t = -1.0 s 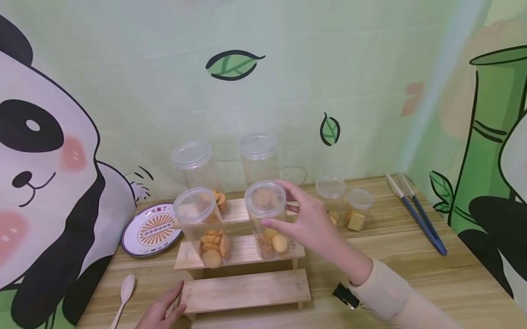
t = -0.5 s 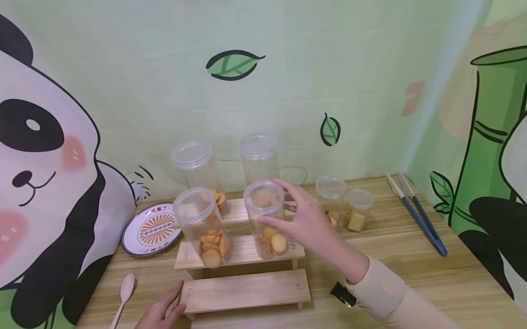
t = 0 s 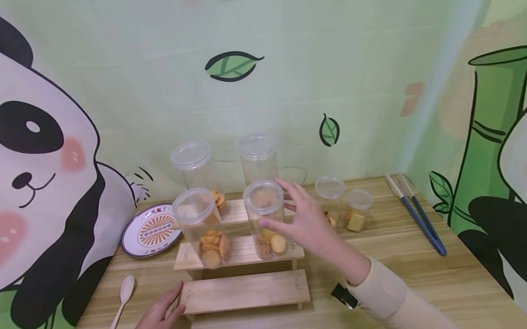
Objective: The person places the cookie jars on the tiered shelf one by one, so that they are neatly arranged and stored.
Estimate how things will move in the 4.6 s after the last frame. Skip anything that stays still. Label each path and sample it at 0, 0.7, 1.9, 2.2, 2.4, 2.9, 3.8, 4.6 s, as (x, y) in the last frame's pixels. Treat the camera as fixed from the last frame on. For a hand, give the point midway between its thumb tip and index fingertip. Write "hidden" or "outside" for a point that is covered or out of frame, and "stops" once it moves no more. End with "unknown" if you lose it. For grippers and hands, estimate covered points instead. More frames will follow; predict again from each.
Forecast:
tall clear jar of chocolate ring cookies: (328, 205) (328, 205) (328, 205) (327, 207) (327, 208) (326, 207) (329, 212) (334, 232)
right hand: (264, 197) (300, 185) (325, 185) (325, 185) (325, 184) (323, 184) (324, 191) (328, 210)

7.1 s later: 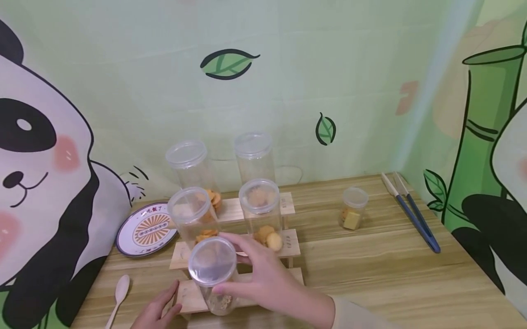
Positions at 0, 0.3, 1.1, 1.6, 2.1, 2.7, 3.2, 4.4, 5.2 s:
tall clear jar of chocolate ring cookies: (216, 274) (207, 276) stops
right hand: (218, 253) (209, 255) (205, 252) (203, 252) (203, 252) (208, 250) (236, 252) (339, 199) (348, 192)

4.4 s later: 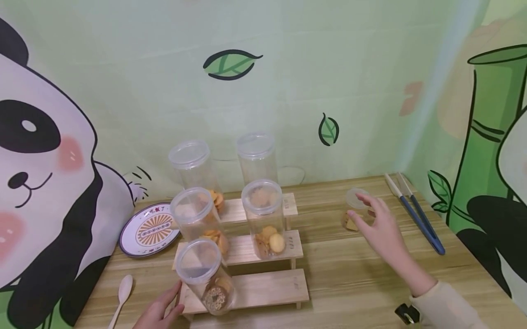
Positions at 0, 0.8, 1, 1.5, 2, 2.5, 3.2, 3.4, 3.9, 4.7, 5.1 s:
small clear jar of square yellow crackers: (356, 210) (356, 210) (356, 210) (356, 209) (356, 210) (356, 210) (354, 207) (350, 215) (336, 240) (302, 271) (285, 275)
right hand: (342, 200) (351, 193) (350, 194) (348, 195) (348, 195) (348, 196) (343, 198) (340, 204) (326, 229) (294, 257) (279, 262)

